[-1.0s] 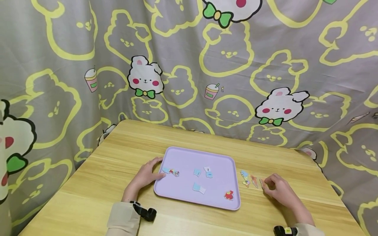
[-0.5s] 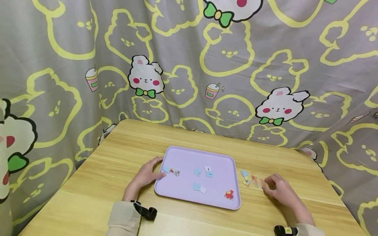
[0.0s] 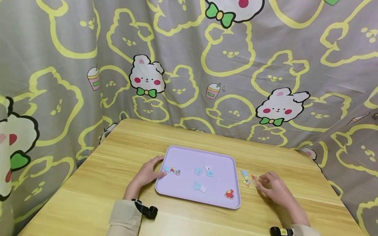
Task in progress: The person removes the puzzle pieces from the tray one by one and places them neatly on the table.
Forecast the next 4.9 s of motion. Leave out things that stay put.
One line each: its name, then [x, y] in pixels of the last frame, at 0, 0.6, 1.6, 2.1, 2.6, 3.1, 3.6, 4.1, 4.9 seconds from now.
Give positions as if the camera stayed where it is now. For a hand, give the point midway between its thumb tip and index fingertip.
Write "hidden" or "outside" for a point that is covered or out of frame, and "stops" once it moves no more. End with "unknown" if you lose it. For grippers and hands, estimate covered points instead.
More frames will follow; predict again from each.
white and blue puzzle piece with dark marks: [209, 171] [209, 171] [209, 171] [209, 171] [209, 171] [210, 175] [208, 174] [209, 174] [219, 173]
right hand: [259, 184] [241, 180] [218, 174] [212, 173] [210, 173] [212, 179] [210, 178] [211, 178] [220, 177]

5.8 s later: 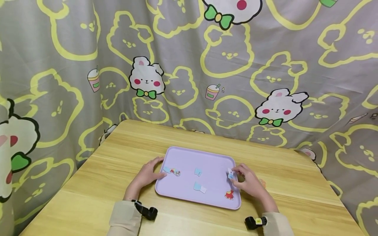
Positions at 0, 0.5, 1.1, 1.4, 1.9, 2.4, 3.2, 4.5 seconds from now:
white and blue puzzle piece with dark marks: [230, 174] [238, 174] [246, 176] [250, 177] [257, 180] [263, 183] [271, 185] [270, 185]
right hand: [232, 177] [240, 178] [249, 180] [253, 181] [259, 183] [266, 186] [273, 190] [271, 188]

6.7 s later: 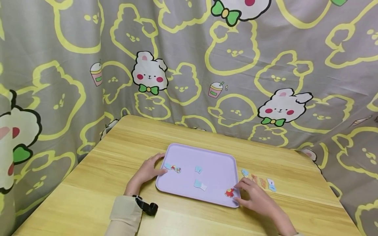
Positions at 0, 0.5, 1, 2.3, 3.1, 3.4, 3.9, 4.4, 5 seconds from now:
red and yellow puzzle piece: [230, 193] [230, 193] [229, 193] [227, 190] [234, 189] [236, 189] [241, 190] [245, 189] [247, 192]
right hand: [235, 196] [233, 196] [232, 196] [232, 193] [237, 193] [240, 193] [245, 193] [249, 193] [251, 195]

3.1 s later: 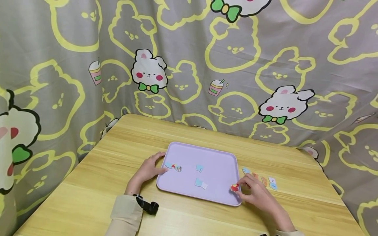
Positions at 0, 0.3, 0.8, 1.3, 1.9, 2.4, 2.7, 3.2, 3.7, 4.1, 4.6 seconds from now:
red and yellow puzzle piece: [234, 188] [237, 188] [242, 188] [246, 188] stops
right hand: [238, 191] [241, 192] [246, 191] [250, 192] [252, 194] [252, 194] [251, 194] [250, 192] [243, 190] [236, 189] [222, 186]

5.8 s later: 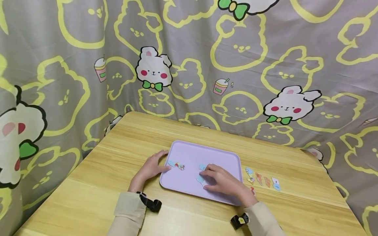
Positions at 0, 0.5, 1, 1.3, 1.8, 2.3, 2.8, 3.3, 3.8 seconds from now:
light blue and pale lavender puzzle piece: [204, 182] [204, 182] [205, 183] [205, 184] [206, 183] [208, 183] [212, 182] [218, 182] [223, 182]
right hand: [202, 183] [203, 185] [204, 186] [203, 186] [205, 185] [208, 185] [212, 185] [217, 185] [222, 185]

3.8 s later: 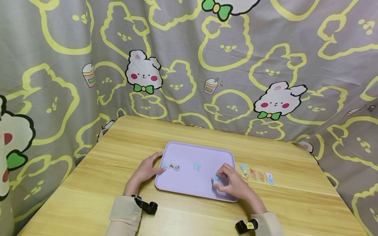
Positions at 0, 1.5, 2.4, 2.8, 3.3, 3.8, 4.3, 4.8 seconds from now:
light blue and pale lavender puzzle piece: [217, 180] [235, 181] [246, 184] [250, 186] [253, 187] stops
right hand: [216, 183] [235, 184] [246, 187] [251, 189] [254, 190] [256, 191] [256, 191] [253, 188]

